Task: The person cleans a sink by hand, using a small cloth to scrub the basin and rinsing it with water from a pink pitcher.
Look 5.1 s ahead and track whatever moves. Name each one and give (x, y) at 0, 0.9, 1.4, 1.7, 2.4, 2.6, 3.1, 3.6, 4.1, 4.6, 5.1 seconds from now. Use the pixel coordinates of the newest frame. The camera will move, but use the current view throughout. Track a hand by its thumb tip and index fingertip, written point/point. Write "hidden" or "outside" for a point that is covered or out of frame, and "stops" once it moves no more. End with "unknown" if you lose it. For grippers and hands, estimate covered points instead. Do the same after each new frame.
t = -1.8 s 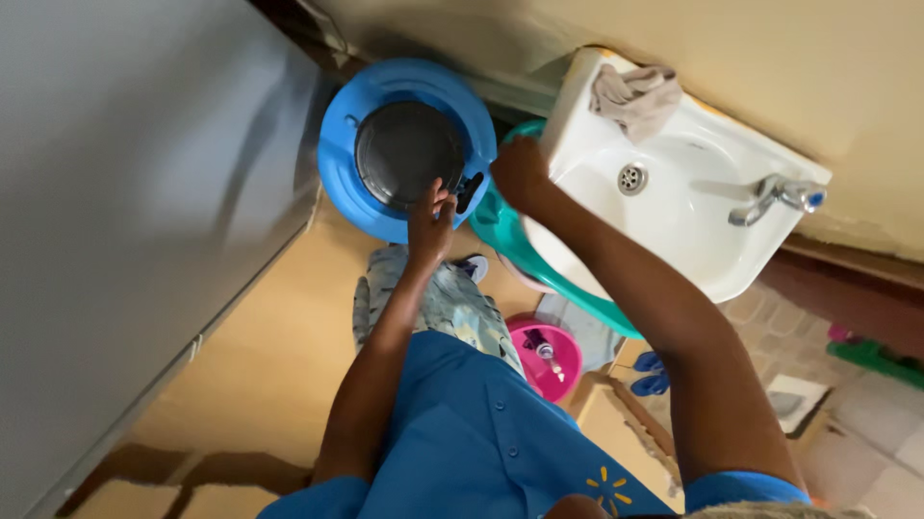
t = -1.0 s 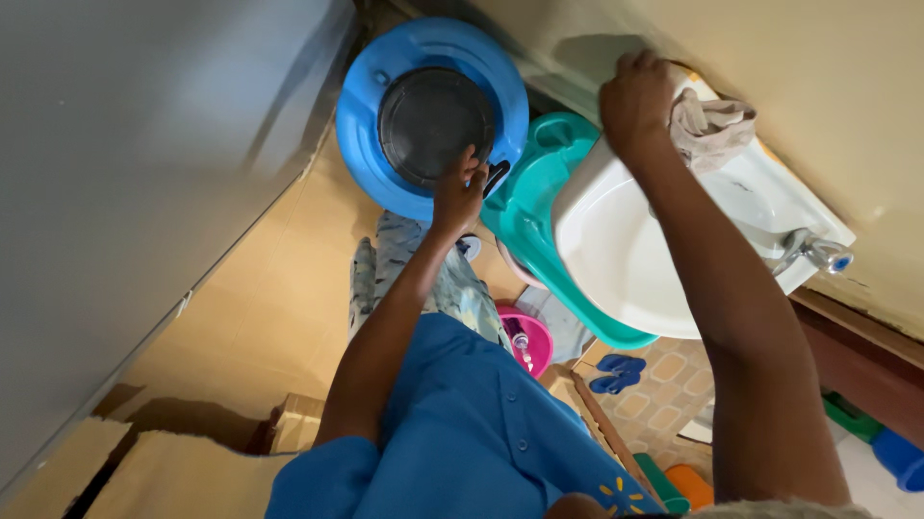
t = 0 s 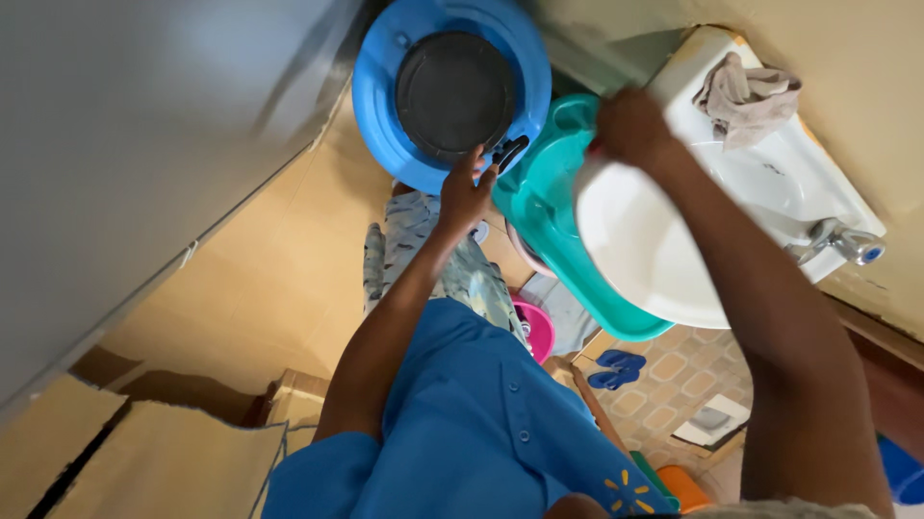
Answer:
small red scrubbing cloth: (593, 147) (602, 136) (604, 202) (576, 186) (547, 211) (555, 225) (633, 269) (693, 273) (571, 225) (572, 216) (592, 194)
left hand: (495, 169)/(479, 146) (498, 185)/(485, 159) (494, 185)/(483, 161) (491, 195)/(485, 168) (521, 189)/(517, 170) (521, 192)/(514, 170) (555, 213)/(558, 195) (560, 230)/(563, 211) (551, 232)/(557, 212) (542, 227)/(547, 210) (541, 220)/(544, 207)
right hand: (590, 155)/(612, 129) (573, 163)/(584, 160) (593, 217)/(591, 210) (540, 194)/(543, 172) (552, 223)/(557, 203) (554, 241)/(556, 227) (636, 282)/(631, 270) (694, 286)/(698, 273) (577, 244)/(581, 227) (581, 224)/(573, 212) (592, 195)/(589, 189)

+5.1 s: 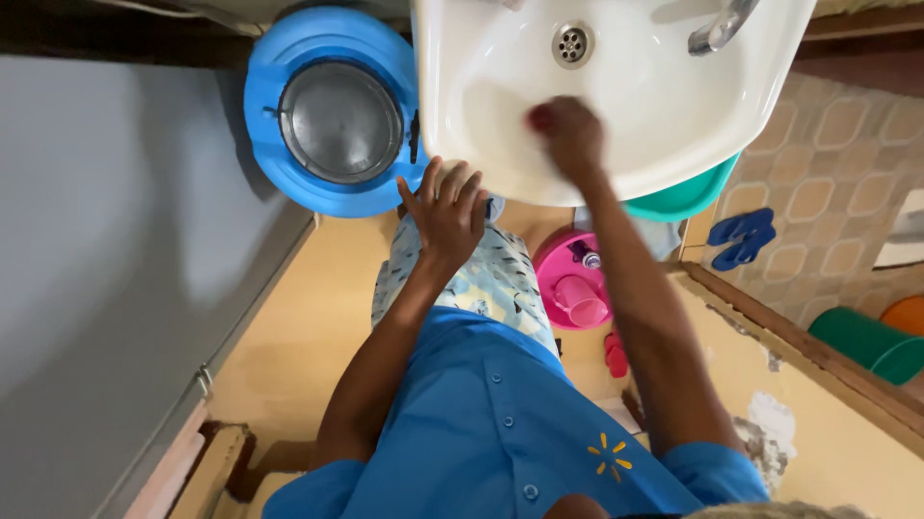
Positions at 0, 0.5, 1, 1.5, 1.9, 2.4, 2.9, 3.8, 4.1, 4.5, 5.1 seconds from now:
small red scrubbing cloth: (541, 118) (499, 93) (572, 50) (607, 69) (576, 81) (582, 115) (519, 151) (515, 139) (571, 129) (476, 137) (482, 76)
left hand: (482, 193)/(478, 177) (474, 173)/(475, 158) (479, 173)/(481, 163) (484, 172)/(488, 160) (484, 174)/(486, 164) (481, 178)/(486, 164) (485, 176)/(489, 164) (487, 181)/(491, 168) (486, 184)/(491, 171) (484, 177)/(490, 163) (483, 121)/(467, 71)
right hand: (543, 120)/(534, 116) (505, 106)/(504, 92) (581, 49)/(578, 43) (605, 80)/(607, 71) (583, 100)/(573, 86) (584, 119)/(576, 115) (523, 161)/(507, 155) (517, 148)/(502, 141) (559, 142)/(551, 133) (475, 147)/(467, 140) (457, 81)/(463, 75)

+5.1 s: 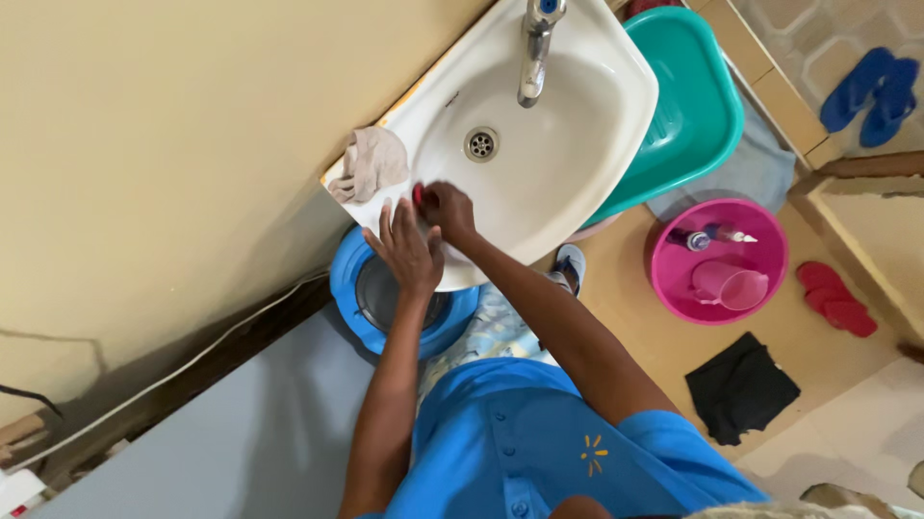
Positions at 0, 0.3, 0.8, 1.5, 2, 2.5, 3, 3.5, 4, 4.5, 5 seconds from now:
small red scrubbing cloth: (420, 196) (427, 157) (418, 133) (488, 69) (520, 88) (518, 134) (590, 141) stops
pink plastic pitcher: (729, 285) (729, 285) (729, 285) (729, 285) (729, 285) (729, 285) (729, 285) (729, 285) (729, 285) (761, 319) (771, 331)
left hand: (438, 227)/(406, 201) (433, 228)/(397, 205) (429, 226)/(394, 202) (427, 224)/(392, 201) (435, 226)/(400, 202) (437, 224)/(403, 203) (598, 275)/(594, 252) (693, 337)/(693, 321) (700, 331)/(703, 316) (701, 335)/(700, 326) (692, 336)/(693, 321)
right hand: (422, 200)/(425, 193) (426, 169)/(432, 157) (425, 136)/(425, 121) (490, 80)/(495, 63) (533, 75)/(536, 66) (526, 160)/(524, 142) (659, 290)/(663, 279) (716, 319)/(705, 324) (744, 314)/(730, 317) (763, 314)/(746, 314) (775, 327)/(766, 332)

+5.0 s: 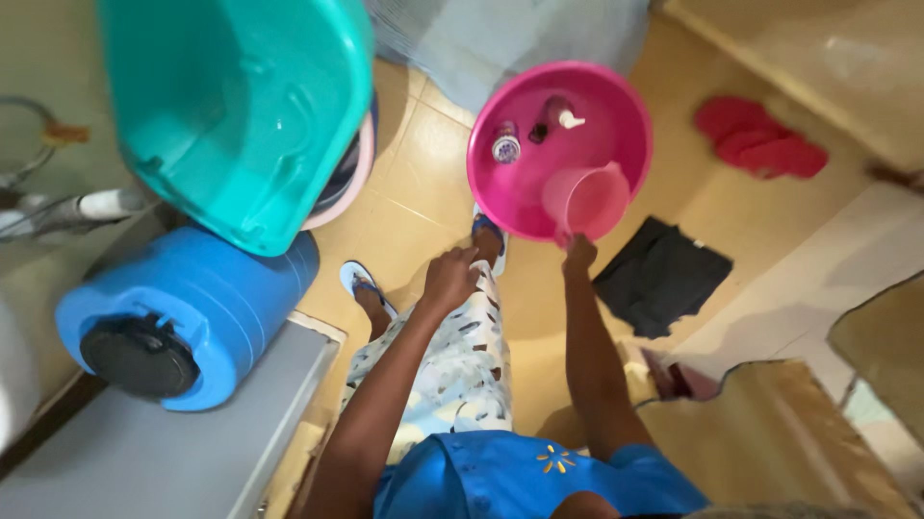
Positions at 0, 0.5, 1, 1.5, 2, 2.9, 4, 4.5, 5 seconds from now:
pink plastic pitcher: (588, 202) (538, 230) (513, 203) (360, 105) outside outside outside outside outside
left hand: (477, 269)/(475, 248) (445, 285)/(436, 260) (378, 278)/(366, 251) (218, 234)/(195, 212) outside outside outside outside outside
right hand: (570, 205)/(566, 216) (543, 275)/(539, 286) (533, 261)/(532, 268) (327, 179)/(356, 207) outside outside outside outside unknown

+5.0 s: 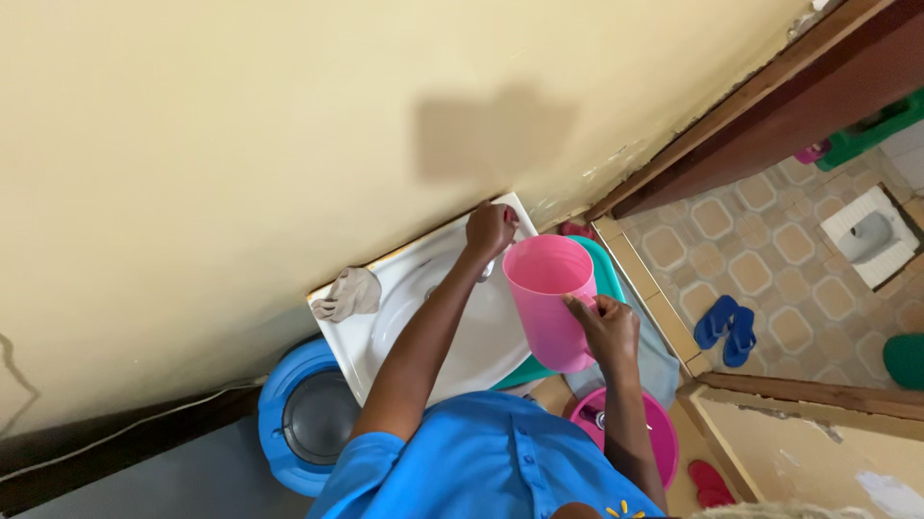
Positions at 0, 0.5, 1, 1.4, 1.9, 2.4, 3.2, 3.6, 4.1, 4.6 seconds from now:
small red scrubbing cloth: (511, 218) (488, 234) (492, 245) (492, 246) (495, 257) (473, 253) (482, 229) hidden hidden hidden
left hand: (515, 222)/(510, 222) (492, 247)/(484, 234) (490, 241)/(483, 246) (490, 246)/(484, 249) (503, 261)/(490, 260) (489, 276)/(484, 260) (490, 239)/(478, 219) (490, 227)/(489, 225) (497, 228)/(501, 226) (500, 248)/(498, 250)
right hand: (568, 297)/(592, 327) (567, 296)/(592, 323) (561, 297)/(586, 324) (560, 298)/(589, 326) (560, 303)/(584, 330) (563, 302)/(585, 328) (569, 302)/(587, 329) (566, 306)/(586, 330) (567, 306)/(586, 330) (566, 320)/(587, 341)

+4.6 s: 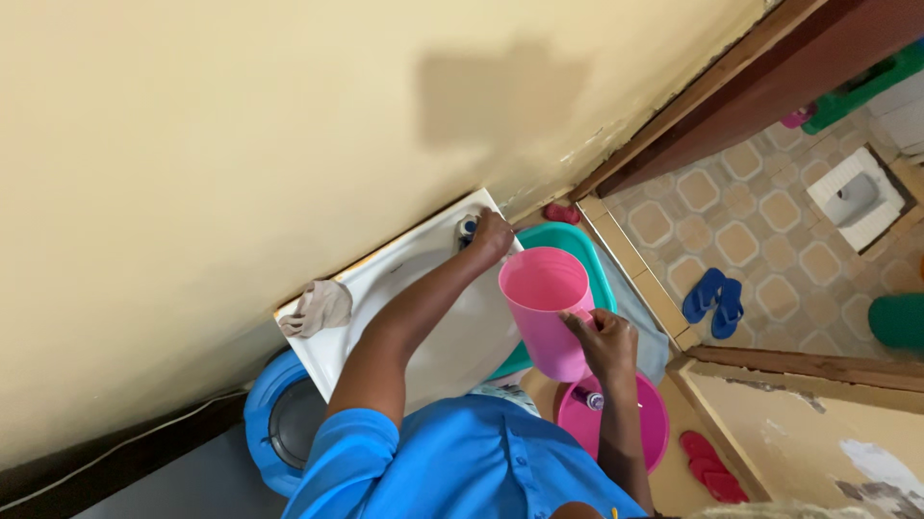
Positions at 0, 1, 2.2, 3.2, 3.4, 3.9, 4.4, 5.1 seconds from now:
small red scrubbing cloth: hidden (456, 221) (465, 240) (459, 244) (458, 247) hidden hidden hidden
pink plastic pitcher: (549, 310) (549, 303) (534, 309) (531, 310) (542, 306) (543, 307) (546, 313) (540, 336)
left hand: (500, 241)/(498, 243) (464, 228)/(465, 221) (466, 251)/(465, 244) (462, 262)/(463, 239) (470, 275)/(458, 246) (482, 275)/(470, 251) (514, 321)/(517, 311) (495, 337)/(496, 337)
right hand: (565, 315)/(585, 337) (567, 312)/(584, 336) (554, 312)/(581, 339) (550, 314)/(571, 340) (561, 313)/(570, 336) (565, 315)/(577, 340) (568, 321)/(577, 341) (565, 343)/(580, 364)

